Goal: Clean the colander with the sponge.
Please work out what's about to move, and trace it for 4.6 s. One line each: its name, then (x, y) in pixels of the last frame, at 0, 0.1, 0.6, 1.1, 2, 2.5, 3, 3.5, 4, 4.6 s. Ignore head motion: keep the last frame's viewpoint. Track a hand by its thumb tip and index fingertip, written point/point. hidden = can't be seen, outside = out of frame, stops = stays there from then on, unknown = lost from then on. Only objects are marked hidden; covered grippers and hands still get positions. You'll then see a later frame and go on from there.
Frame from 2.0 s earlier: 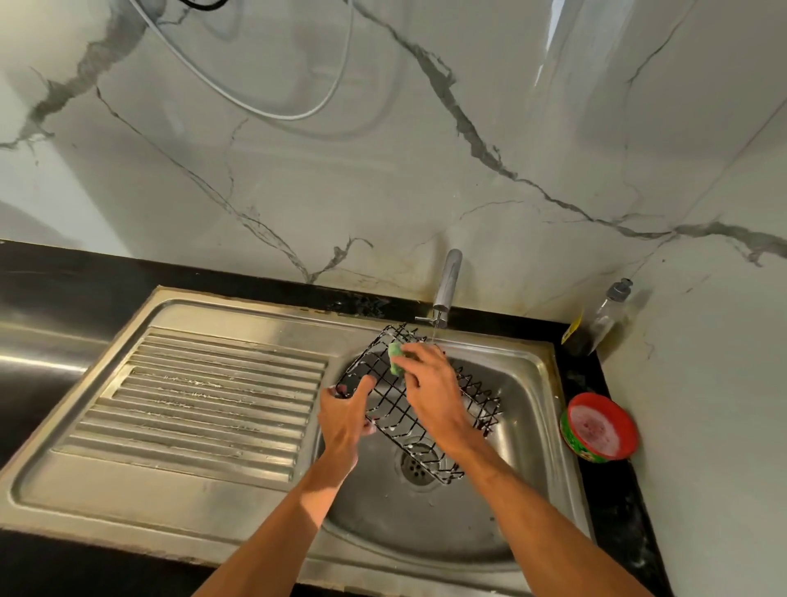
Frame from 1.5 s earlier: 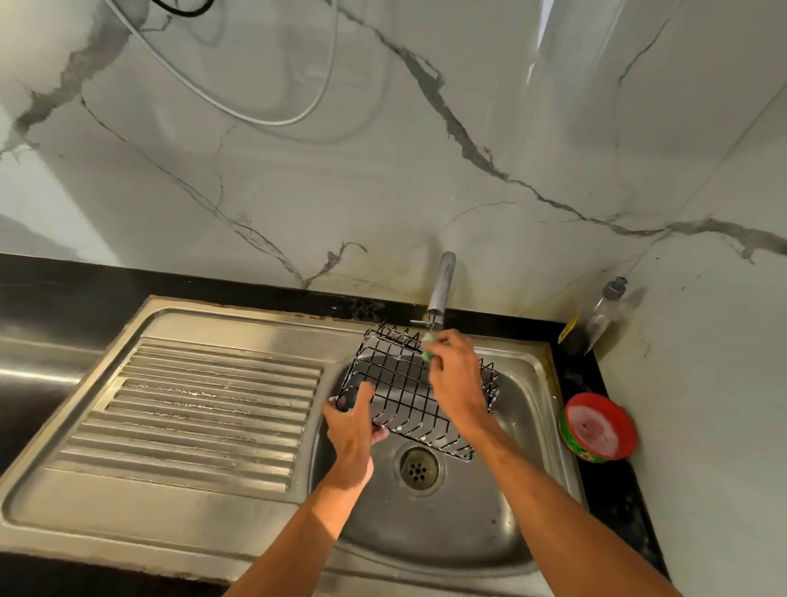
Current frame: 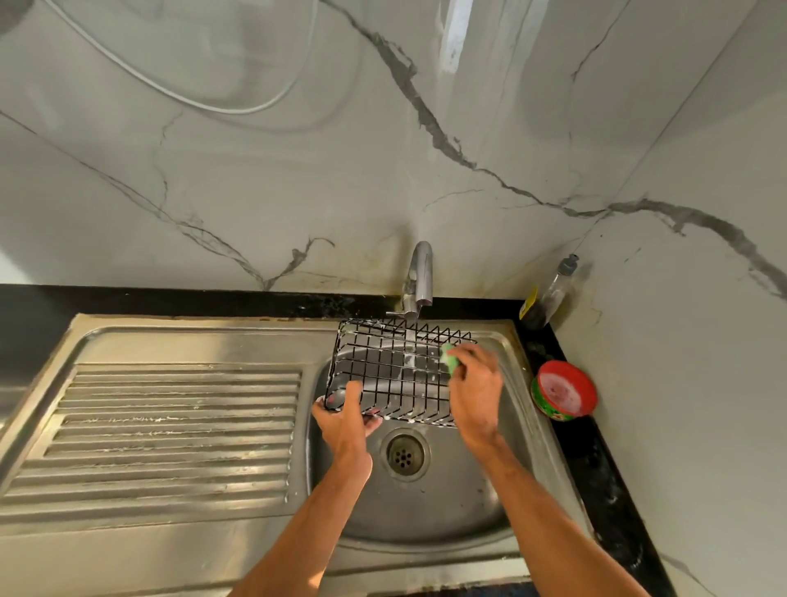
black wire basket colander: (400, 372) (394, 370) (391, 364) (403, 368) (382, 373) (386, 369) (381, 382) (421, 422) (436, 413) (421, 447)
green sponge: (449, 357) (433, 361) (391, 375) (365, 367) (416, 328) (441, 374) (477, 384) (474, 428) (487, 424) (422, 387)
left hand: (362, 388)/(345, 395) (357, 390)/(341, 398) (348, 383)/(331, 397) (360, 384)/(339, 396) (345, 395)/(326, 393) (342, 396)/(331, 402) (371, 418)/(321, 384) (406, 477)/(394, 423) (364, 393)/(353, 391) (417, 391)/(362, 359)
right hand: (454, 370)/(450, 352) (438, 378)/(430, 359) (405, 396)/(390, 375) (381, 380)/(360, 365) (416, 339)/(411, 320) (445, 391)/(436, 368) (482, 393)/(483, 379) (456, 388)/(443, 409) (488, 428)/(465, 402) (424, 391)/(425, 366)

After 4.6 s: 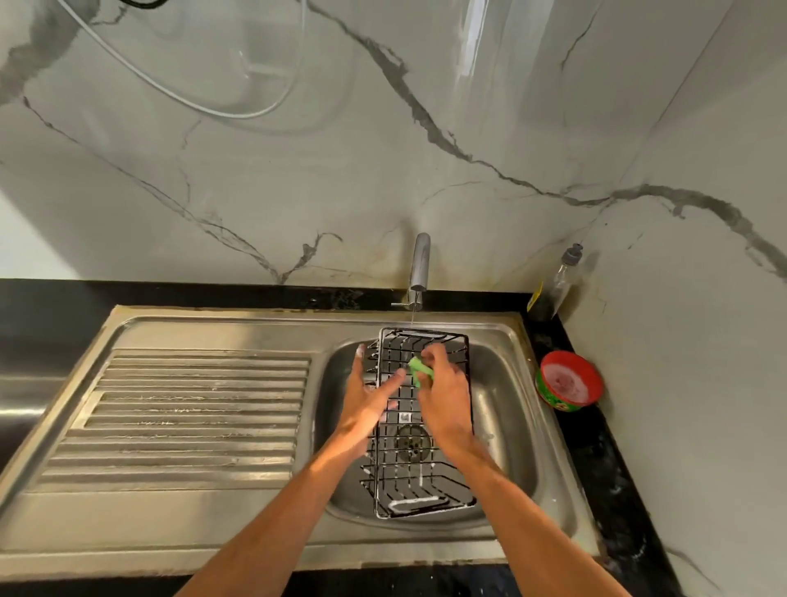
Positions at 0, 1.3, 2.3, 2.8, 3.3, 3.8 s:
black wire basket colander: (416, 425) (419, 392) (408, 378) (388, 375) (383, 364) (371, 361)
green sponge: (419, 369) (419, 340) (380, 392) (412, 395) (385, 430) (394, 432)
left hand: (410, 370)/(362, 343) (388, 331)/(373, 322) (359, 332)/(342, 327) (332, 338)/(315, 337) (331, 323)/(306, 320) (330, 323)/(307, 314)
right hand: (421, 373)/(422, 350) (421, 369)/(409, 350) (399, 405)/(381, 393) (418, 403)/(409, 392) (389, 433)/(381, 428) (402, 429)/(387, 428)

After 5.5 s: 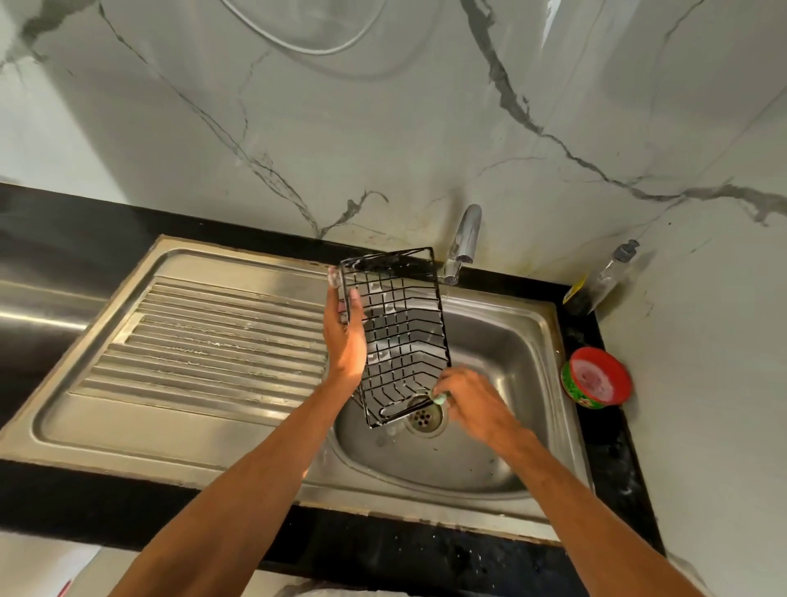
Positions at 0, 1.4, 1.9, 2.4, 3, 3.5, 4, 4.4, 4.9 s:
black wire basket colander: (396, 335) (406, 338) (420, 324) (437, 331) (454, 331) (441, 327) (440, 326) (449, 329) (452, 346)
green sponge: (440, 398) (480, 346) (431, 357) (424, 362) (389, 374) (429, 365) (443, 369) (482, 387) (470, 375)
left hand: (363, 292)/(344, 268) (347, 314)/(320, 297) (371, 300)/(342, 287) (387, 307)/(366, 292) (392, 309)/(369, 292) (393, 295)/(359, 288) (397, 291)/(364, 277) (403, 297)/(378, 277) (402, 316)/(380, 297)
right hand: (449, 400)/(433, 399) (467, 346)/(475, 324) (430, 364)/(420, 349) (426, 361)/(416, 355) (402, 371)/(390, 368) (438, 367)/(423, 357) (462, 381)/(442, 369) (490, 390)/(476, 370) (477, 380)/(470, 380)

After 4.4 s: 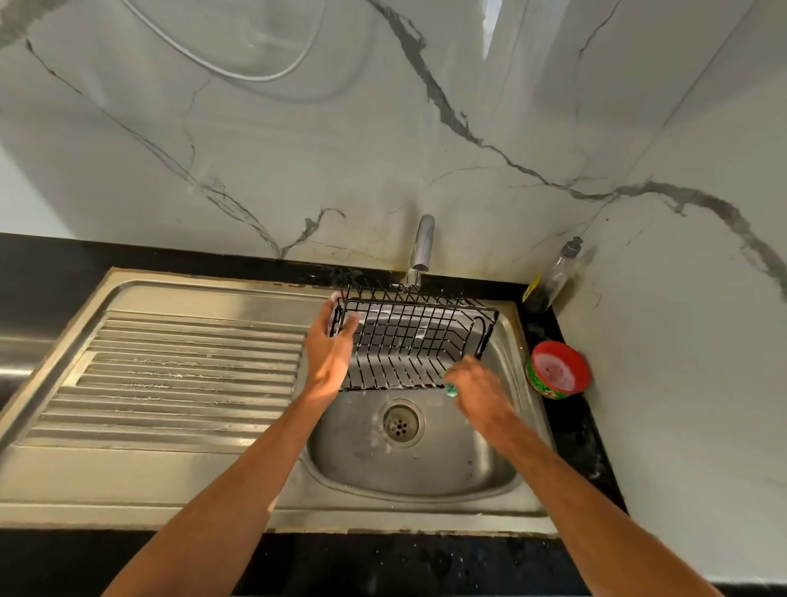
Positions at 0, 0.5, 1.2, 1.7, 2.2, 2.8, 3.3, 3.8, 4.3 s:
black wire basket colander: (412, 337) (417, 353) (399, 339) (424, 372) (396, 388) (400, 354) (413, 353) (415, 352) (409, 357)
green sponge: (451, 390) (439, 380) (446, 398) (446, 407) (454, 389) (393, 404) (396, 398) (380, 417) (407, 399)
left hand: (364, 310)/(340, 293) (365, 329)/(343, 312) (340, 351)/(327, 341) (386, 394)/(368, 386) (375, 361)/(369, 338) (373, 325)/(346, 307) (386, 324)/(361, 306) (390, 324)/(363, 302) (383, 327)/(359, 306)
right hand: (459, 393)/(444, 374) (447, 384)/(440, 385) (457, 392)/(451, 382) (452, 394)/(447, 379) (430, 372)/(438, 362) (394, 412)/(389, 402) (397, 395)/(389, 389) (388, 414)/(379, 412) (421, 395)/(413, 388)

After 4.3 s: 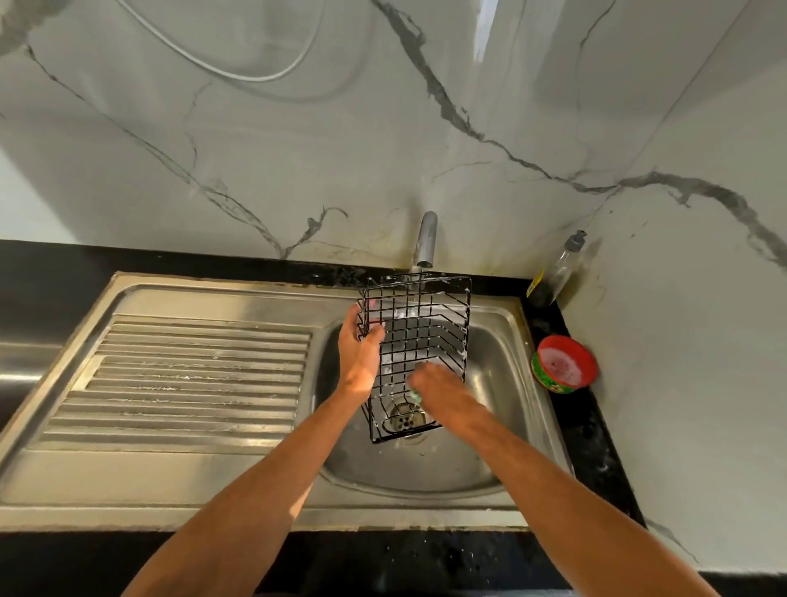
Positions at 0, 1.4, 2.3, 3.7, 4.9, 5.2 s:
black wire basket colander: (416, 353) (414, 352) (386, 358) (420, 345) (412, 336) (416, 342)
green sponge: (414, 395) (383, 426) (423, 430) (422, 371) (385, 393) (398, 377)
left hand: (389, 324)/(364, 303) (386, 325)/(356, 301) (345, 358)/(337, 342) (355, 362)/(352, 332) (365, 335)/(342, 322) (366, 342)/(343, 323)
right hand: (428, 391)/(420, 384) (395, 426)/(377, 425) (418, 416)/(422, 413) (420, 371)/(412, 362) (393, 393)/(378, 387) (452, 388)/(433, 371)

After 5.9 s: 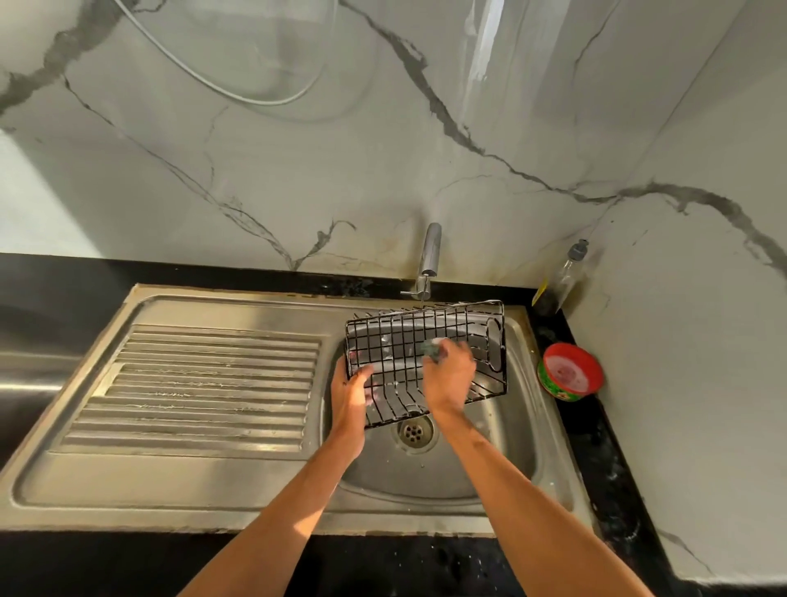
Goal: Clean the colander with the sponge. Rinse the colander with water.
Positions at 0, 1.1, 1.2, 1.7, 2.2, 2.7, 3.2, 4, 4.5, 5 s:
black wire basket colander: (424, 362) (424, 360) (421, 359) (464, 366) (485, 357) (440, 384) (421, 398) (417, 359) (398, 364) (401, 357)
green sponge: (433, 351) (393, 376) (411, 369) (521, 362) (573, 344) (574, 371) stops
left hand: (375, 366)/(358, 352) (371, 359)/(345, 341) (371, 357)/(343, 338) (456, 365)/(435, 327) (478, 390)/(476, 335) (457, 442)/(463, 389) (399, 355)/(359, 365) (419, 348)/(378, 325) (408, 361)/(366, 315) (410, 369)/(379, 313)
right hand: (427, 360)/(424, 350) (403, 379)/(393, 371) (415, 376)/(409, 366) (523, 368)/(530, 354) (572, 343)/(574, 344) (462, 360)/(460, 379) (451, 379)/(446, 376) (417, 314)/(432, 284) (404, 286)/(402, 286) (409, 282)/(404, 288)

